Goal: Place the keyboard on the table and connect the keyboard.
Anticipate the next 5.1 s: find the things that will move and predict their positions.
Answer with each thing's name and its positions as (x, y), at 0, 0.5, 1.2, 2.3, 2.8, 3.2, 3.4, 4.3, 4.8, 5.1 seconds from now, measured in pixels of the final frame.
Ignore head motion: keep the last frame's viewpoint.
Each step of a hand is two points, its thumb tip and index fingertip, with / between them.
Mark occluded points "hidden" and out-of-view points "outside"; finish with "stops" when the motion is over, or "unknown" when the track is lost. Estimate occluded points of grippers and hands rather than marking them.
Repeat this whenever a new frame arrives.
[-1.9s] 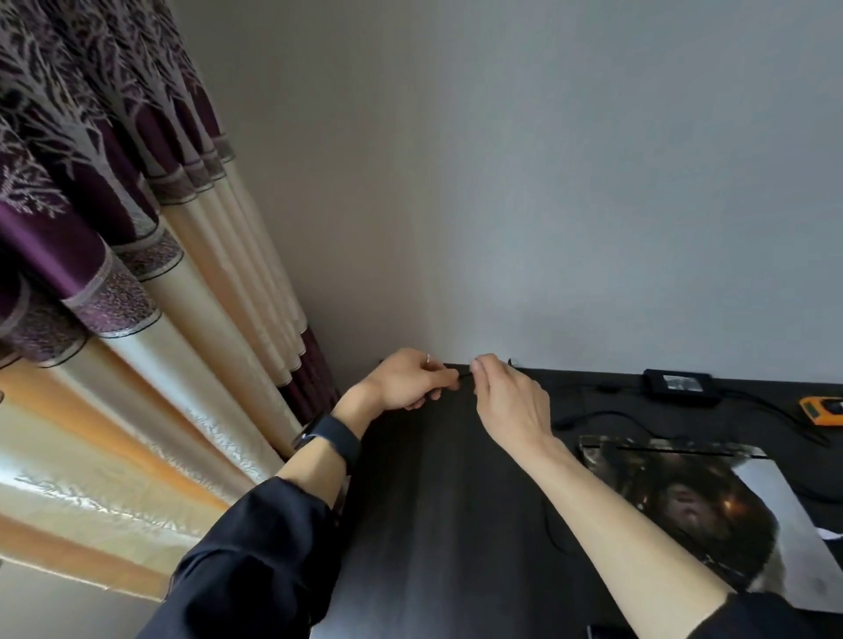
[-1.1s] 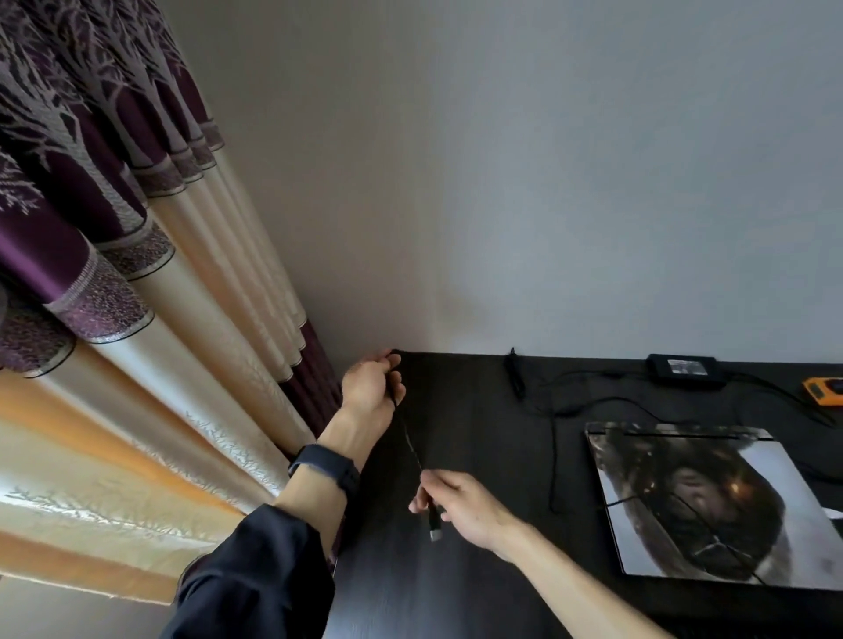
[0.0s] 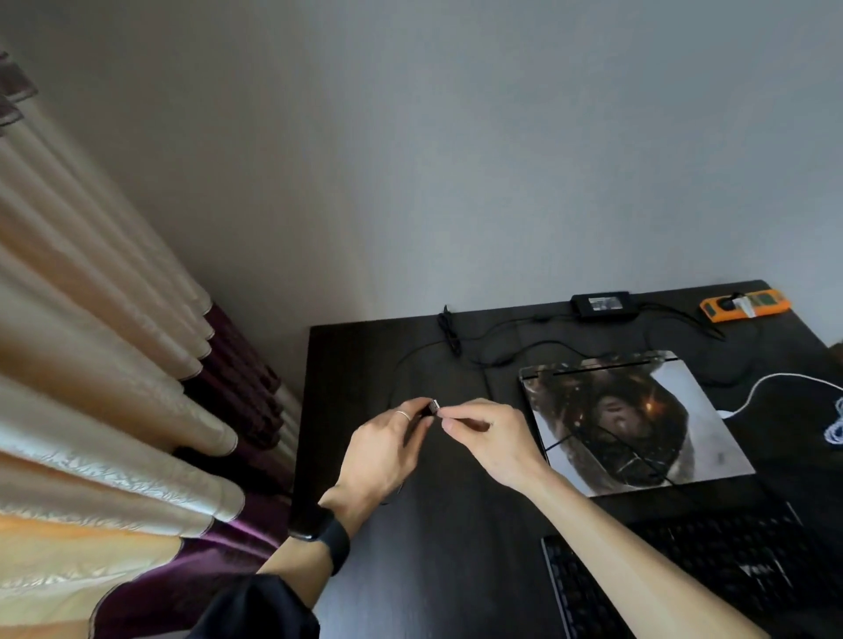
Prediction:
black keyboard USB cable: (431, 408) (439, 419) (511, 441) (511, 450) (512, 441) (517, 437) (520, 434) (529, 426) (536, 425) (544, 429)
left hand: (430, 420)/(428, 399) (426, 437)/(430, 419) (495, 461)/(493, 456) (510, 459)/(509, 452) (518, 448)/(517, 437) (526, 451)/(524, 433) (523, 452)/(525, 432) (522, 441)/(525, 429) (525, 449)/(525, 432) (530, 459)/(527, 439)
right hand: (446, 423)/(439, 413) (531, 456)/(535, 437) (514, 492)/(512, 497) (531, 512)/(527, 500) (562, 436)/(558, 430) (549, 434)/(548, 430) (551, 434)/(549, 430) (550, 436)/(546, 432) (549, 436)/(545, 432) (551, 443)/(548, 441)

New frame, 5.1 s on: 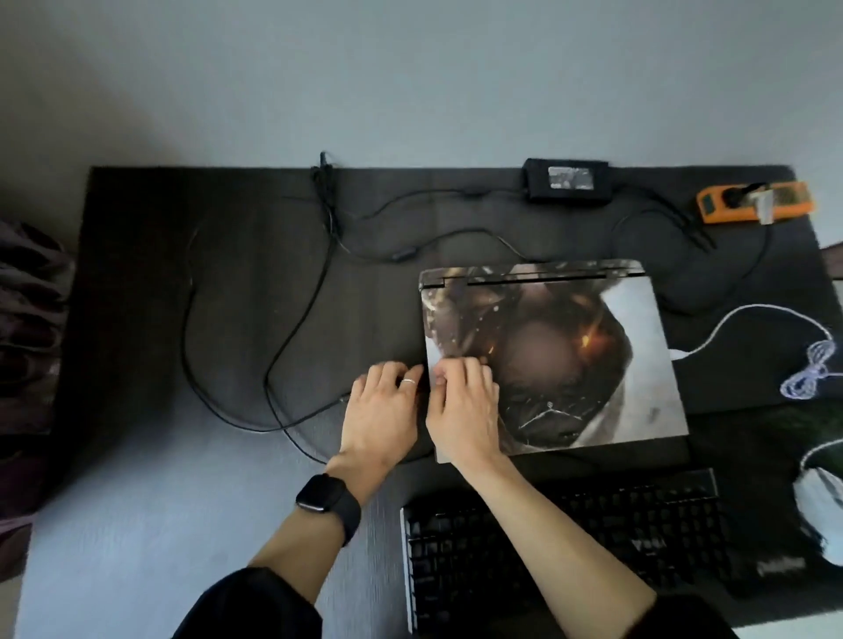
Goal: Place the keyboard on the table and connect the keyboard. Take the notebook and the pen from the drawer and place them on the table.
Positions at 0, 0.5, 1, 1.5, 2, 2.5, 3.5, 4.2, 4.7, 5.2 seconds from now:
black keyboard USB cable: (421, 381) (435, 444) (435, 444) (435, 444) hidden hidden hidden hidden hidden hidden
left hand: (409, 400)/(412, 371) (403, 537)/(408, 506) outside outside outside unknown
right hand: (440, 386)/(438, 380) (497, 551)/(499, 531) outside outside unknown

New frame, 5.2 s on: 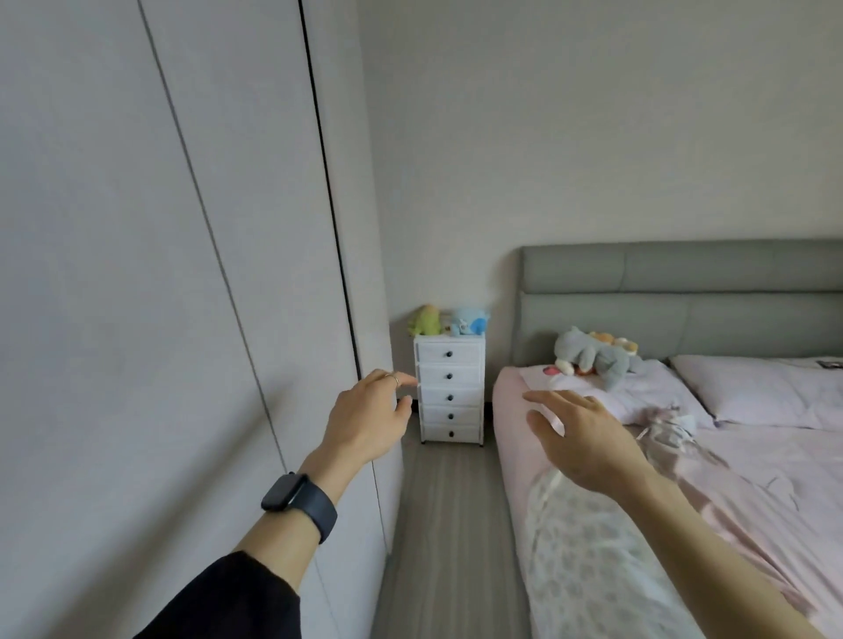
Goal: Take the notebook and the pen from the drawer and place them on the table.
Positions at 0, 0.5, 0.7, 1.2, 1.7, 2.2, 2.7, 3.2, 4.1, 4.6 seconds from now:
left hand: (406, 394)/(416, 381) (451, 315)/(452, 312) (447, 312)/(447, 310) (443, 326)/(444, 329) (446, 342)/(447, 346) (453, 349)/(455, 352) (451, 352)/(453, 351) (450, 371)/(451, 373) (440, 345)/(439, 351) (436, 359)/(425, 359)
right hand: (534, 410)/(525, 390) (519, 316)/(515, 311) (502, 305)/(499, 304) (476, 314)/(476, 314) (472, 336)/(476, 337) (475, 348)/(477, 336) (471, 347)/(478, 336) (470, 346)/(477, 335) (458, 350)/(459, 354) (456, 357)/(460, 360)

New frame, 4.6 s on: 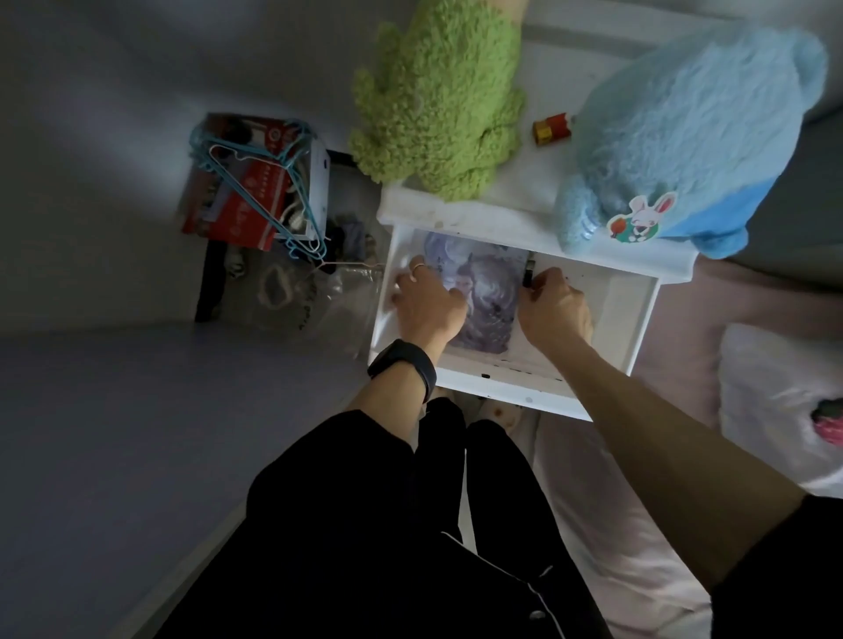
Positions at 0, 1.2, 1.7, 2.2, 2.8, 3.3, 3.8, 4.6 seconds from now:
white plastic drawer with black knob: (511, 323) (511, 323) (520, 323) (519, 283) (532, 263) (515, 155) (515, 155) hidden
purple illustrated notebook: (472, 292) (409, 432) (381, 529) (386, 479) (405, 541) outside outside outside
black pen: (529, 273) (573, 444) (516, 410) (549, 325) (547, 302) (448, 605) outside outside
left hand: (454, 289)/(419, 262) (406, 458)/(392, 450) (366, 544)/(346, 546) (372, 507)/(352, 491) (381, 572)/(370, 553) outside outside outside
right hand: (527, 287)/(539, 289) (535, 455)/(538, 471) (479, 410)/(474, 417) (507, 320)/(509, 336) (502, 303)/(495, 311) (426, 633)/outside outside outside

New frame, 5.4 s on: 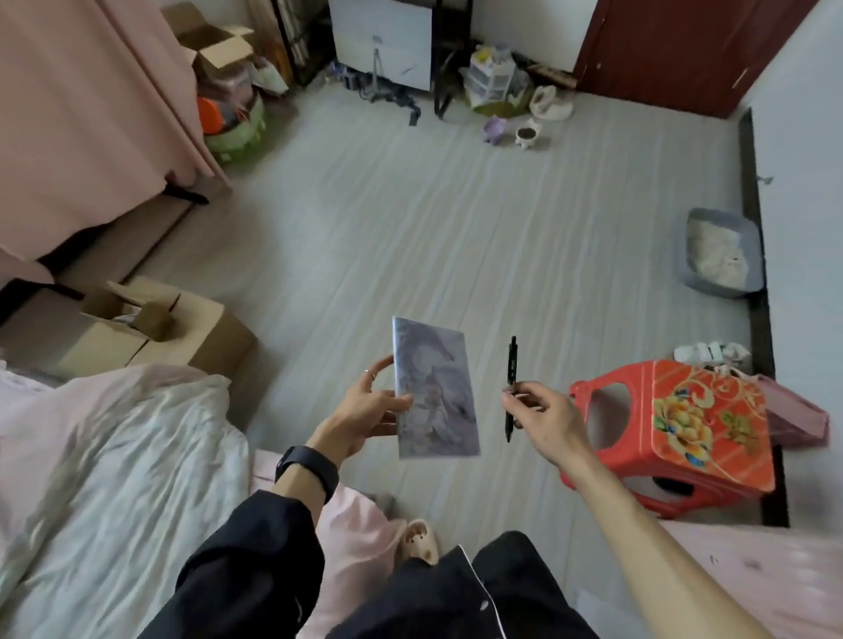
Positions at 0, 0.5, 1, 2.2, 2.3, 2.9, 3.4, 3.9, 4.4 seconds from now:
purple illustrated notebook: (436, 389) (470, 212) (432, 94) outside outside outside outside outside outside
black pen: (511, 387) (524, 201) (474, 75) outside outside outside outside outside outside
left hand: (412, 405)/(399, 364) (456, 208)/(444, 183) (419, 90)/(407, 72) outside outside outside outside outside outside
right hand: (501, 399)/(504, 401) (518, 201)/(520, 203) (469, 74)/(470, 76) outside outside outside outside outside outside

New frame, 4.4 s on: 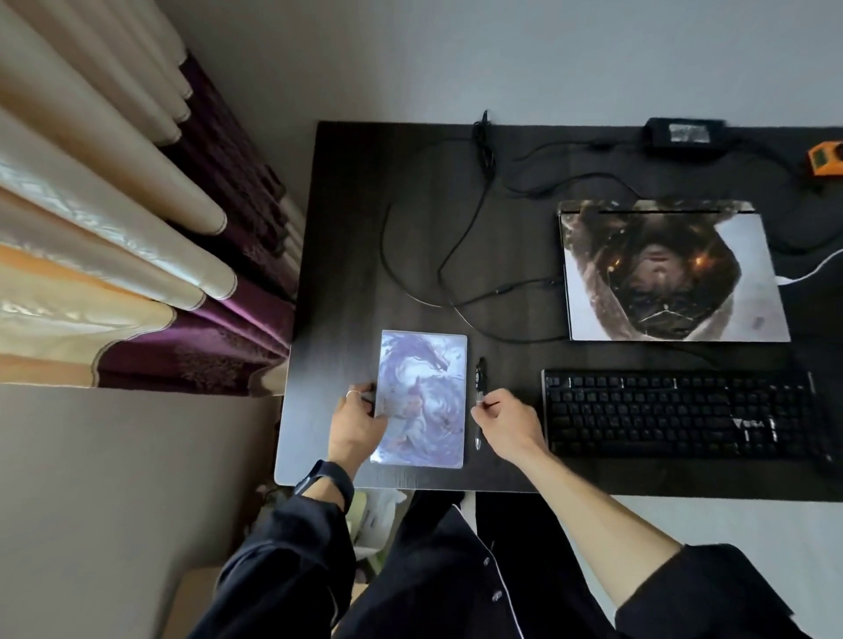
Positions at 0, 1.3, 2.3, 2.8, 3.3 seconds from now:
purple illustrated notebook: (420, 399) (400, 387) stops
black pen: (479, 402) (447, 389) (457, 392) stops
left hand: (382, 415)/(377, 393) (367, 400)/(355, 369) (357, 403)/(355, 368) (391, 408)/(384, 369) (590, 436)/(583, 396)
right hand: (476, 407)/(483, 405) (452, 395)/(454, 396) (457, 400)/(462, 405) (490, 417)/(493, 420) (679, 449)/(675, 438)

